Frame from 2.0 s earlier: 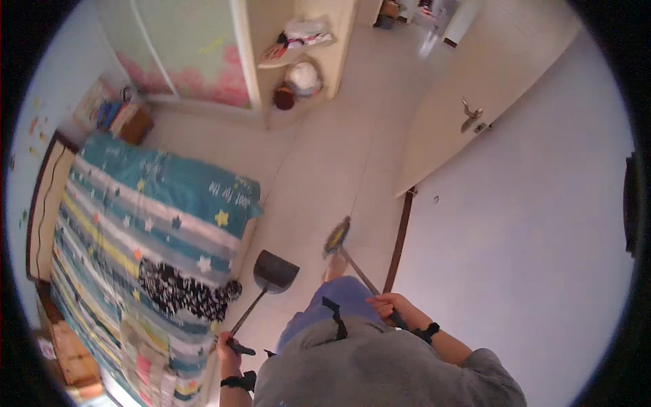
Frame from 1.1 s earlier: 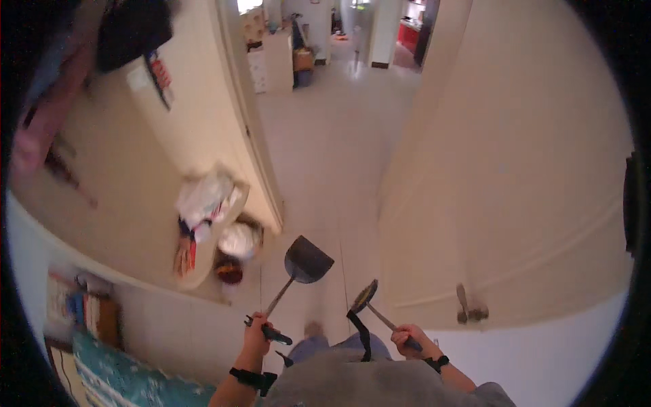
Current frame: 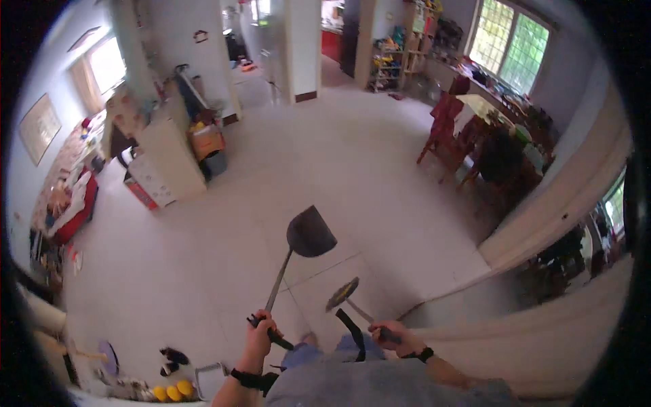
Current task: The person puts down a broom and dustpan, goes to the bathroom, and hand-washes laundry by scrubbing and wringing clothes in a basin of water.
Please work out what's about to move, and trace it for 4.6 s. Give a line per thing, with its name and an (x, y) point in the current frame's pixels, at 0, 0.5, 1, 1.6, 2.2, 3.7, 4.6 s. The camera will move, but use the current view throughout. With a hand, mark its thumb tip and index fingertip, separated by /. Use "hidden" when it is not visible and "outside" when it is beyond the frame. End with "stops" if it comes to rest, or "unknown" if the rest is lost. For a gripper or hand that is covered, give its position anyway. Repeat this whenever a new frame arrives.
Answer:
long-handled broom: (361, 312) (371, 178) (367, 119) (374, 79) (365, 53) (343, 44) (332, 34)
dark long-handled dustpan: (297, 246) (332, 131) (338, 83) (355, 53) (350, 43) (320, 26) (312, 34)
left hand: (269, 321)/(269, 320) (303, 167)/(302, 166) (321, 96)/(319, 96) (341, 61)/(340, 62) (343, 50)/(342, 51) (322, 30)/(322, 31) (321, 41)/(319, 41)
right hand: (383, 320)/(376, 327) (376, 195)/(372, 195) (372, 124)/(370, 125) (378, 82)/(379, 82) (369, 55)/(369, 54) (348, 45)/(348, 44) (337, 33)/(336, 34)

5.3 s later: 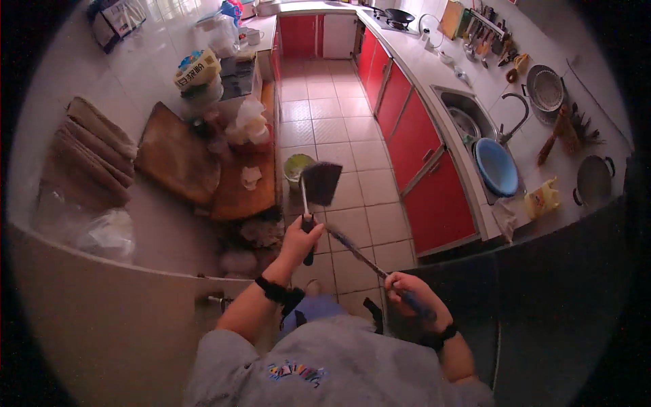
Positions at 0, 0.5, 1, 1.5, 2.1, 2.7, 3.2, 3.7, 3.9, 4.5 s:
long-handled broom: (368, 263) (380, 285) (324, 306) (287, 267) (245, 235) (175, 193) (155, 207) hidden hidden hidden
dark long-handled dustpan: (313, 189) (327, 278) (321, 296) (296, 272) (241, 242) (213, 230) (201, 245) hidden hidden hidden
left hand: (321, 223)/(316, 224) (337, 296)/(330, 287) (332, 304)/(318, 281) (311, 276)/(298, 258) (261, 247)/(249, 233) (246, 288)/(232, 283) (325, 344)/(323, 342) (311, 371)/(308, 369) (327, 395)/(322, 394) outside
right hand: (395, 284)/(383, 281) (381, 273)/(387, 272) (323, 316)/(336, 307) (264, 275)/(278, 268) (248, 238)/(228, 217) (184, 223)/(182, 212) (169, 237)/(168, 218) (282, 249)/(281, 250) (288, 272)/(285, 270) (273, 393)/(271, 389)

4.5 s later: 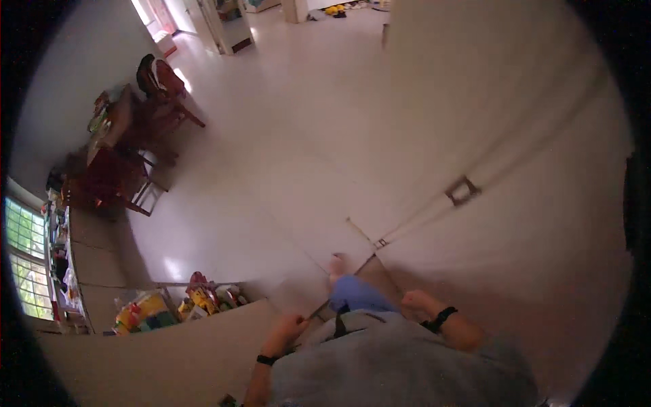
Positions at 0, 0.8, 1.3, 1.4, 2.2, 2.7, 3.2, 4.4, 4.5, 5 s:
left hand: (306, 321)/(302, 319) (210, 205)/(206, 213) (291, 102)/(285, 106) (302, 94)/(297, 98) (422, 74)/(416, 74) (463, 96)/(458, 94) (508, 142)/(504, 139) (572, 253)/(570, 252) (574, 261)/(572, 260) (590, 268)/(589, 268)
right hand: (404, 301)/(406, 299) (348, 204)/(347, 207) (317, 144)/(319, 146) (329, 135)/(330, 137) (339, 90)/(339, 98) (449, 124)/(446, 123) (472, 175)/(469, 176) (559, 288)/(557, 289) (559, 295)/(557, 295) (577, 310)/(576, 310)

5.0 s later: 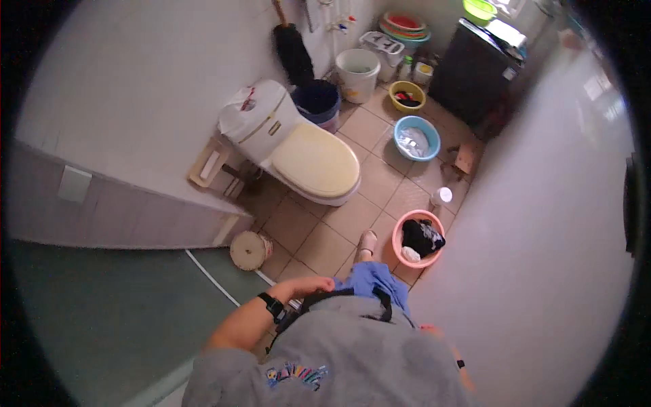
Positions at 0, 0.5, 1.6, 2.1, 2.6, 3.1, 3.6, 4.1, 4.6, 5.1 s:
left hand: (331, 287)/(330, 291) (303, 199)/(301, 196) (250, 122)/(252, 115) (249, 124)/(251, 117) (247, 125)/(250, 117) (248, 110)/(247, 106) (373, 187)/(365, 190) (407, 128)/(403, 131) (414, 123)/(406, 123) (455, 132)/(454, 139)
right hand: (420, 325)/(417, 327) (402, 243)/(396, 244) (342, 238)/(339, 242) (342, 238)/(339, 242) (347, 240)/(344, 243) (373, 252)/(370, 251) (438, 244)/(434, 246) (470, 217)/(469, 221) (497, 138)/(494, 144) (502, 93)/(504, 101)

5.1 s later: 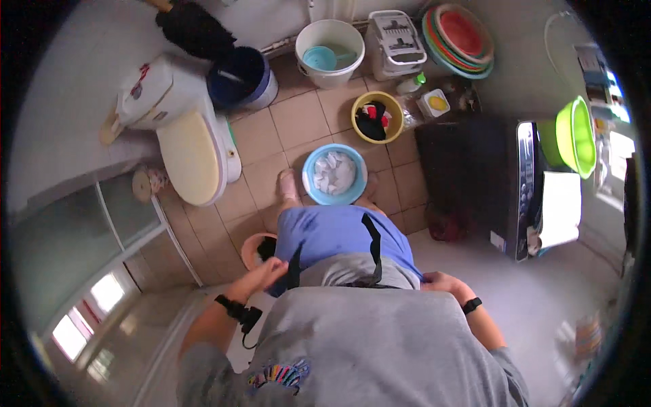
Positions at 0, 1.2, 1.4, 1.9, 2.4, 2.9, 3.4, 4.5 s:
light blue plastic basin: (335, 175) (335, 175) (335, 175) (335, 174) (327, 165) stops
white garment: (334, 173) (334, 173) (334, 173) (334, 173) (334, 173) (322, 161) (324, 159) (315, 164)
left hand: (284, 263)/(280, 265) (310, 219)/(306, 219) (309, 207)/(304, 206) (313, 194)/(311, 192) (298, 180)/(296, 181) (329, 177)/(319, 159) (326, 163)/(321, 154) (308, 165)/(313, 160)
right hand: (417, 278)/(418, 277) (425, 188)/(426, 185) (397, 170)/(398, 169) (362, 159)/(357, 154) (352, 145)/(352, 136) (334, 170)/(321, 156) (328, 163)/(322, 152) (313, 166)/(315, 162)

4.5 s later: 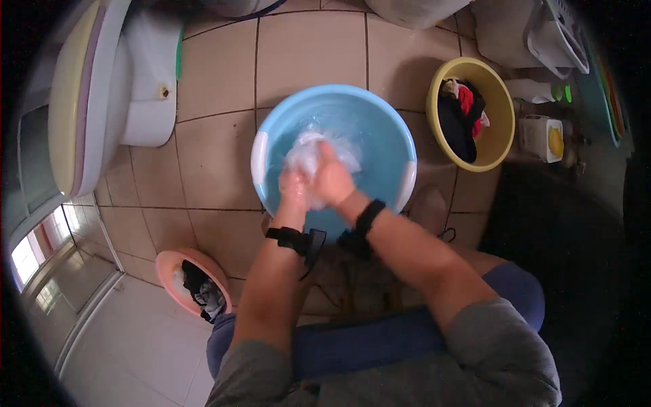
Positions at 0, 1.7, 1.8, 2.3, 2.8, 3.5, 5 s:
white garment: (313, 160) (329, 150) (328, 148) (326, 164) (328, 176) (267, 314) (331, 155)
left hand: (297, 158)/(312, 148) (328, 166)/(324, 141) (324, 156)/(318, 143) (315, 147)/(308, 132) (313, 155)/(312, 148) (263, 195)/(250, 172) (330, 143)/(324, 126)
right hand: (307, 164)/(315, 155) (334, 168)/(330, 136) (328, 165)/(329, 138) (344, 147)/(342, 125) (347, 144)/(340, 127) (370, 227)/(371, 191) (335, 154)/(334, 136)

